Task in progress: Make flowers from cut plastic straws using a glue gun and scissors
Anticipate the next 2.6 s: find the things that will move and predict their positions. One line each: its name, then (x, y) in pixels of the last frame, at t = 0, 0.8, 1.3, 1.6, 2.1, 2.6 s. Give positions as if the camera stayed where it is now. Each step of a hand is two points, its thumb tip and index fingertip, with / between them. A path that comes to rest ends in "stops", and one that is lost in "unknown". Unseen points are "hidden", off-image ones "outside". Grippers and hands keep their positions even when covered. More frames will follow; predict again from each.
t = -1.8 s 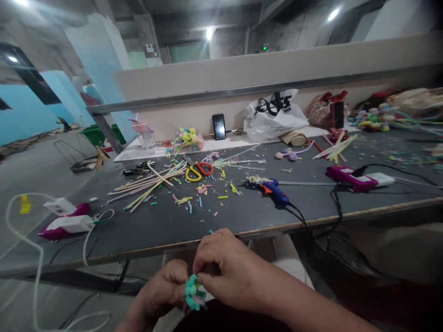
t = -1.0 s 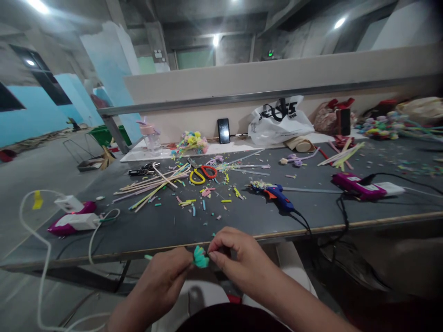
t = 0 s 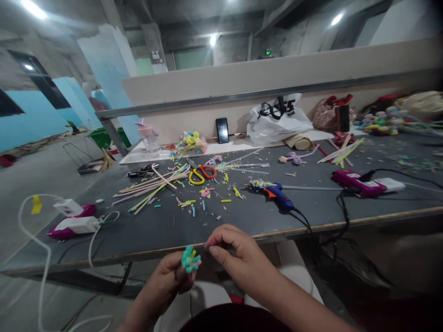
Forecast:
teal straw flower with green stem: (190, 260) (199, 269) (202, 266) (203, 260) (204, 256) (201, 252)
left hand: (187, 265)/(189, 280) (199, 275)/(195, 290) (200, 269)/(197, 286) (202, 267)/(198, 284) (201, 265)/(197, 283) (198, 258)/(200, 271)
right hand: (215, 248)/(209, 252) (206, 263)/(204, 271) (208, 262)/(204, 266) (210, 265)/(209, 267) (215, 259)/(212, 266) (217, 247)/(214, 251)

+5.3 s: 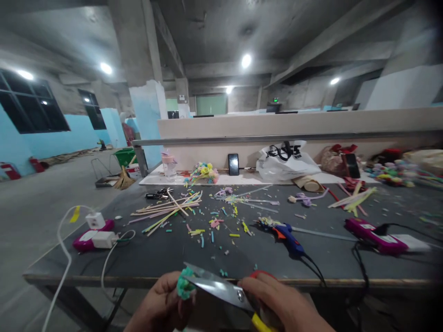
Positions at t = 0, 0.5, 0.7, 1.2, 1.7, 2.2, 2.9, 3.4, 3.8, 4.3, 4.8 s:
teal straw flower with green stem: (186, 285) (195, 289) (197, 288) (202, 286) (205, 286) (200, 279) (200, 286) (204, 295) (204, 302) (203, 281) (204, 283)
scissors with red and yellow handles: (239, 296) (239, 298) (239, 298) (239, 294) (233, 293) (239, 282) (237, 226) stops
left hand: (184, 288)/(182, 311) (194, 292)/(191, 311) (197, 294)/(196, 307) (202, 290)/(202, 300) (202, 297)/(201, 305) (197, 284)/(197, 297) (198, 292)/(205, 303) (204, 300)/(208, 318) (204, 306)/(200, 331) (201, 295)/(203, 307) (200, 296)/(212, 296)
right hand: (259, 327)/(236, 295) (266, 326)/(238, 296) (263, 324)/(239, 298) (261, 319)/(239, 293) (252, 317)/(236, 297) (251, 300)/(236, 286) (210, 262)/(208, 265) (213, 293)/(209, 297) (211, 296)/(206, 300) (215, 287)/(212, 288) (214, 293)/(209, 297)

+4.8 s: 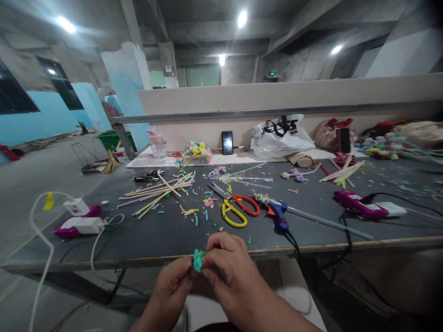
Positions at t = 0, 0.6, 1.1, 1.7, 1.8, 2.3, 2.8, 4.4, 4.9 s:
teal straw flower with green stem: (199, 260) (193, 254) (204, 263) (208, 255) (207, 257) (203, 264) (203, 257) (178, 212) (183, 214)
left hand: (196, 272)/(207, 271) (191, 260)/(196, 275) (205, 267)/(206, 281) (201, 268)/(195, 272) (199, 268)/(193, 270) (195, 269)/(195, 272) (194, 265)/(196, 262) (180, 216)/(182, 225) unknown
right hand: (210, 269)/(204, 275) (212, 259)/(205, 246) (202, 270)/(199, 289) (210, 265)/(204, 274) (209, 267)/(208, 282) (204, 274)/(203, 291) (205, 268)/(205, 285) (251, 235)/(248, 242) unknown

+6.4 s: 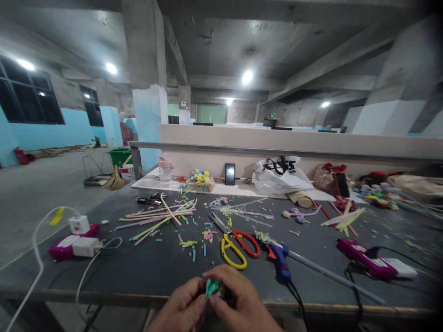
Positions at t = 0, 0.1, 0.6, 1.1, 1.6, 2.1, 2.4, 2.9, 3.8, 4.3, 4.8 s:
teal straw flower with green stem: (213, 288) (211, 287) (211, 291) (204, 284) (203, 291) (206, 298) (204, 302) (203, 302) (200, 309) (198, 318) (203, 302)
left hand: (212, 294)/(221, 295) (213, 295)/(222, 299) (211, 300)/(205, 324) (203, 289)/(204, 302) (199, 289)/(202, 308) (204, 302)/(203, 311) (203, 304)/(199, 318) (203, 307)/(205, 325) (200, 318)/(211, 312) (199, 321)/(210, 323) (195, 315)/(199, 324)
right hand: (215, 298)/(204, 282) (215, 297)/(204, 284) (216, 301)/(206, 295) (206, 300)/(203, 272) (207, 302)/(203, 279) (205, 310)/(199, 288) (203, 309)/(198, 306) (205, 308)/(201, 309) (204, 324)/(195, 295) (203, 320)/(196, 311) (201, 325)/(200, 285)

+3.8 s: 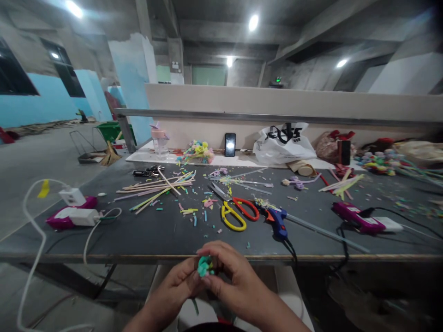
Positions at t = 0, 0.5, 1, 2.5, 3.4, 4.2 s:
teal straw flower with green stem: (205, 267) (203, 274) (207, 260) (208, 255) (179, 220) (175, 209)
scissors with red and yellow handles: (231, 207) (231, 207) (231, 207) (231, 207) (231, 207) (237, 200)
left hand: (204, 273)/(215, 267) (204, 275)/(215, 276) (200, 271)/(204, 276) (198, 269)/(207, 274) (181, 227)/(177, 240) (175, 213)/(174, 224)
right hand: (209, 278)/(199, 256) (208, 275)/(201, 268) (206, 279)/(203, 247) (210, 260)/(208, 256) (238, 228)/(231, 216) (238, 200)/(238, 199)

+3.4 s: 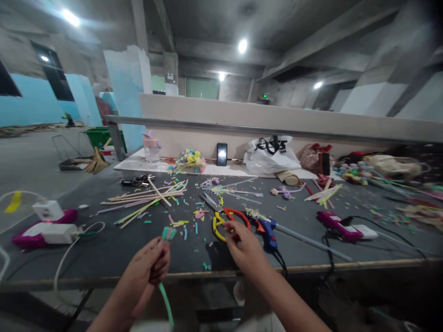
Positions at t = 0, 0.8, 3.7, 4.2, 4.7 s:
teal straw flower with green stem: (168, 234) (164, 222) (169, 243) (172, 238) (175, 236)
scissors with red and yellow handles: (222, 217) (227, 210) hidden hidden (200, 256)
left hand: (170, 242)/(165, 256) (164, 226)/(163, 239) (174, 254)/(179, 252) (173, 254)/(176, 253) (170, 256)/(175, 252)
right hand: (229, 240)/(222, 227) (229, 211)/(229, 209) unknown

